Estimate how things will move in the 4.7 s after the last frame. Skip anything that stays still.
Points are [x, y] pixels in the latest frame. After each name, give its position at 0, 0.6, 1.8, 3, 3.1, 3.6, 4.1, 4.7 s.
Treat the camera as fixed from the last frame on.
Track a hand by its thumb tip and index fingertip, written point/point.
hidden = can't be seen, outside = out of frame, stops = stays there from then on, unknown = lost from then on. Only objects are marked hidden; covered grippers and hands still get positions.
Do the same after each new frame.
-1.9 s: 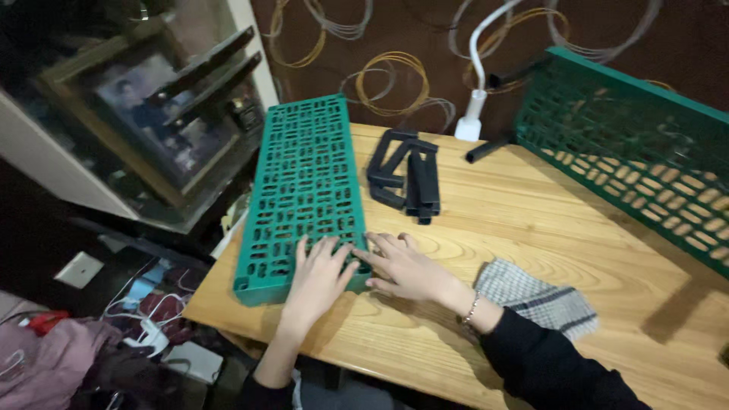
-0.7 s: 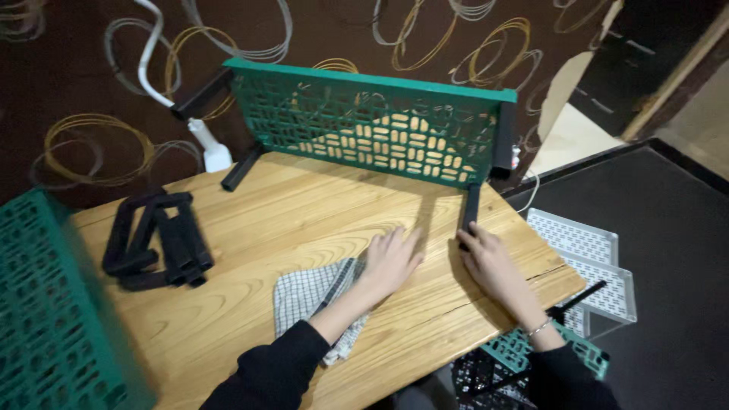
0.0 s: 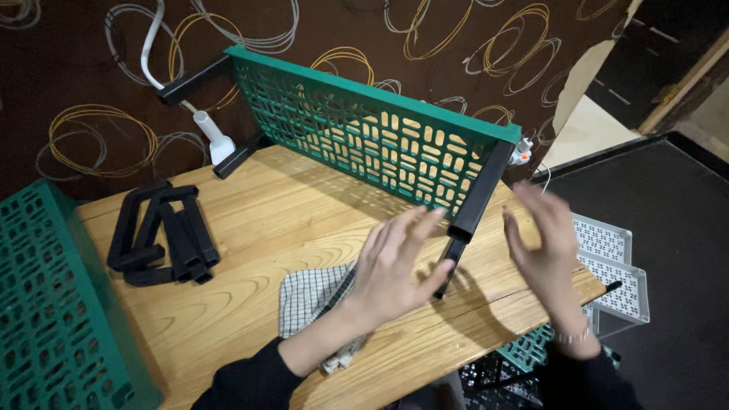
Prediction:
green perforated shelf with black legs: [362, 134] [338, 158] [320, 171] [358, 170] stops
black square plastic tube: [482, 189] [430, 243] [310, 306] [257, 303] [247, 293] [201, 255] [214, 219] [196, 234]
black square plastic tube: [449, 268] [418, 298] [359, 343] [338, 355] stops
left hand: [447, 264]/[438, 214] [447, 308]/[410, 282] [389, 271]/[377, 239] [261, 329]/[250, 298] [242, 328]/[232, 294] [212, 299]/[192, 276] [207, 285]/[175, 260] [205, 288]/[186, 270]
right hand: [510, 217]/[518, 194] [455, 236]/[455, 212] [394, 275]/[404, 235] [288, 288]/[264, 277] [272, 275]/[251, 261] [220, 277]/[221, 259] [221, 224]/[219, 211] [208, 245]/[202, 229]

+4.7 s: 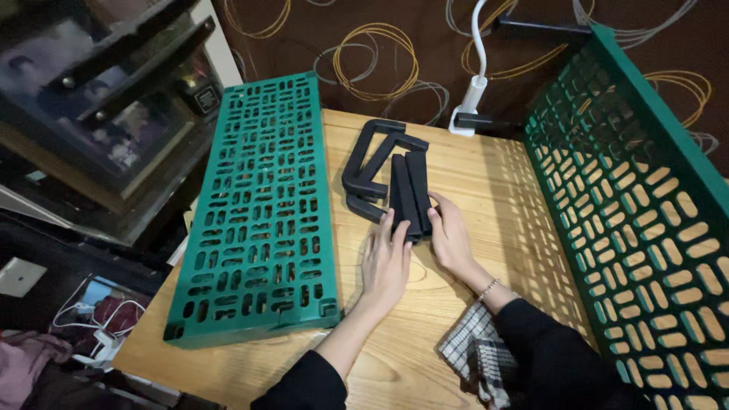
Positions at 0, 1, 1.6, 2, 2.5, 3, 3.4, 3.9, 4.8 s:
green perforated shelf with black legs: [632, 211] [632, 211] [632, 211] [632, 211] [644, 229] [658, 235] [667, 236] [666, 233] [637, 207]
black square plastic tube: outside outside outside outside outside outside outside outside [450, 297]
left hand: [411, 247]/[406, 221] [417, 246]/[410, 213] [469, 288]/[466, 257] outside/[604, 372] outside/[653, 398] outside/[662, 401] outside/[648, 406] outside/[662, 399] [448, 251]/[442, 240]
right hand: [433, 211]/[432, 192] [427, 214]/[433, 188] [522, 326]/[520, 301] outside outside/[693, 403] outside outside outside/[712, 408] [436, 328]/[463, 255]

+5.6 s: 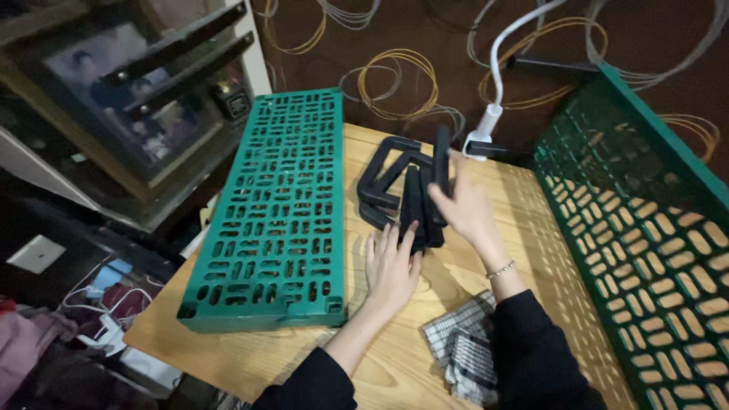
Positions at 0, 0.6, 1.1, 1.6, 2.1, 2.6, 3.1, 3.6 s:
black square plastic tube: [441, 177] [406, 204] [403, 206] [404, 203] [402, 198] stops
right hand: [433, 188]/[451, 153] [418, 207]/[413, 188] [419, 211]/[423, 183] [419, 219]/[425, 195] [418, 207]/[429, 182] [414, 209]/[420, 192] [413, 211]/[416, 192] [431, 203]/[437, 179]

